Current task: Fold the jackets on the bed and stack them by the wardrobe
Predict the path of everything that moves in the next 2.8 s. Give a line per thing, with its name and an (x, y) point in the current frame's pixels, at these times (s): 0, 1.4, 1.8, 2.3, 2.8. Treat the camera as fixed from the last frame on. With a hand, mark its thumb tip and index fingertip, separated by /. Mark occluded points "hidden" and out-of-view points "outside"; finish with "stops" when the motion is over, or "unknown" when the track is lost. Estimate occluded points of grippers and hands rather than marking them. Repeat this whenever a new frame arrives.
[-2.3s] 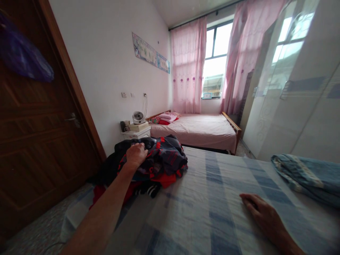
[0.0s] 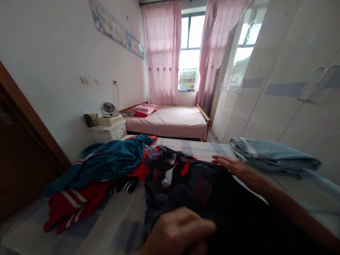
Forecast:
black and grey jacket with red print: (207, 202) (212, 218) (205, 220) (203, 180) (205, 182)
left hand: (192, 233)/(205, 218) (164, 178)/(165, 172) (179, 194)/(176, 192) (180, 125)/(180, 125) (160, 183)/(162, 176)
right hand: (219, 159)/(212, 158) (275, 184)/(268, 177) (226, 189)/(221, 187) (237, 130)/(236, 127) (261, 196)/(258, 191)

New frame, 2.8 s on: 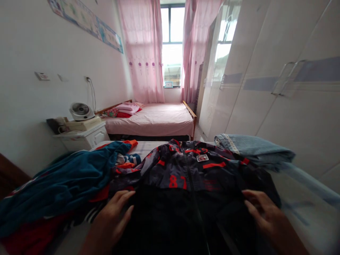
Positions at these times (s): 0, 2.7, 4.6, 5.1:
black and grey jacket with red print: (189, 191) (192, 200) (187, 195) (185, 193)
left hand: (133, 205)/(137, 194) (183, 248)/(195, 219) (183, 215)/(180, 189) unknown
right hand: (247, 202)/(243, 195) (264, 144)/(260, 141) unknown

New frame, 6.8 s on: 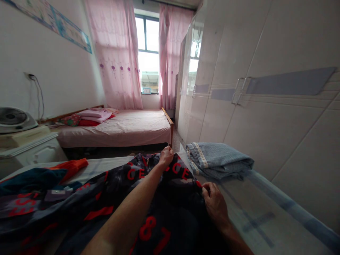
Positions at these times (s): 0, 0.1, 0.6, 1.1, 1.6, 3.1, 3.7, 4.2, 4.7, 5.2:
black and grey jacket with red print: (157, 216) (157, 216) (164, 218) (152, 215) (152, 215) (159, 228) (168, 218) (164, 218) (165, 212) (166, 215)
left hand: (176, 152)/(174, 151) (176, 154)/(174, 154) (183, 156)/(181, 153) outside/(179, 237) outside outside (101, 225)/(108, 213) outside (48, 245)/(68, 236) (42, 252)/(64, 236)
right hand: (204, 188)/(202, 189) (204, 188)/(202, 189) (214, 187)/(213, 182) (194, 193)/(191, 183) (194, 193)/(192, 183) (83, 253)/(95, 249) (160, 247)/(161, 236) (135, 194)/(136, 195) (103, 170)/(106, 172) (105, 171)/(112, 175)

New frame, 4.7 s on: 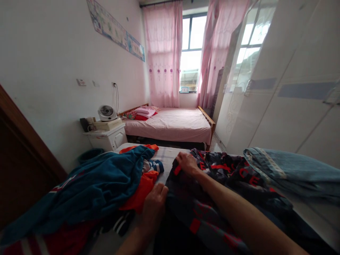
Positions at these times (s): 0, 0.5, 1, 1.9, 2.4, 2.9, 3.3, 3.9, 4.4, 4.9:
black and grey jacket with red print: (218, 209) (217, 211) (216, 227) (223, 236) (212, 221) (207, 199) (205, 195) (212, 186) (216, 208) (213, 214)
left hand: (159, 195)/(167, 195) (155, 198)/(164, 194) (168, 191)/(175, 185) (205, 200)/(208, 189) (184, 164)/(184, 161) (197, 153)/(194, 151) (198, 149)/(196, 150) (212, 140)/(211, 144) (200, 176)/(213, 174) (198, 166)/(201, 162)
right hand: (178, 156)/(178, 159) (178, 158)/(181, 162) (230, 185)/(230, 192) (279, 247)/(268, 237) (255, 182)/(248, 177) (223, 154)/(225, 153) (218, 151)/(220, 152) (225, 141)/(221, 145) (247, 178)/(235, 166) (237, 171)/(232, 161)

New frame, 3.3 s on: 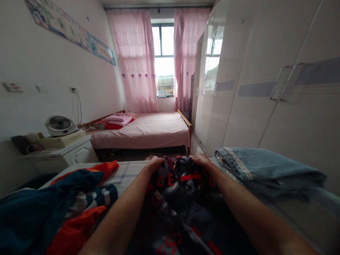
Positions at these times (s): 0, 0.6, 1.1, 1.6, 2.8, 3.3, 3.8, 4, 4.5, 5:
black and grey jacket with red print: (181, 212) (181, 205) (185, 237) (182, 245) outside outside outside stops
left hand: (167, 158)/(165, 160) (173, 149)/(174, 153) (157, 204)/(174, 195) (161, 185)/(165, 178) unknown
right hand: (189, 157)/(192, 157) (188, 147)/(186, 152) (214, 191)/(202, 177) (205, 182)/(199, 170) unknown

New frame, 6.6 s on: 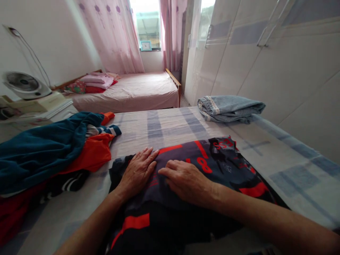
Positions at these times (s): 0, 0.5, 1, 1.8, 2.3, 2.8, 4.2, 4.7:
black and grey jacket with red print: (194, 191) (194, 191) (194, 191) (194, 191) (194, 191) (184, 189) (225, 181) (224, 180)
left hand: (155, 162)/(159, 152) (156, 162)/(159, 151) (157, 162)/(159, 151) (147, 155)/(146, 147) (113, 172)/(112, 169) (126, 191)/(127, 180) (220, 167)/(225, 155) (240, 191)/(237, 168)
right hand: (169, 180)/(162, 177) (173, 177)/(162, 169) (181, 176)/(177, 179) (169, 178)/(162, 162) (172, 177)/(165, 159) (175, 164)/(175, 148) (262, 169)/(248, 149) (250, 156)/(240, 154)

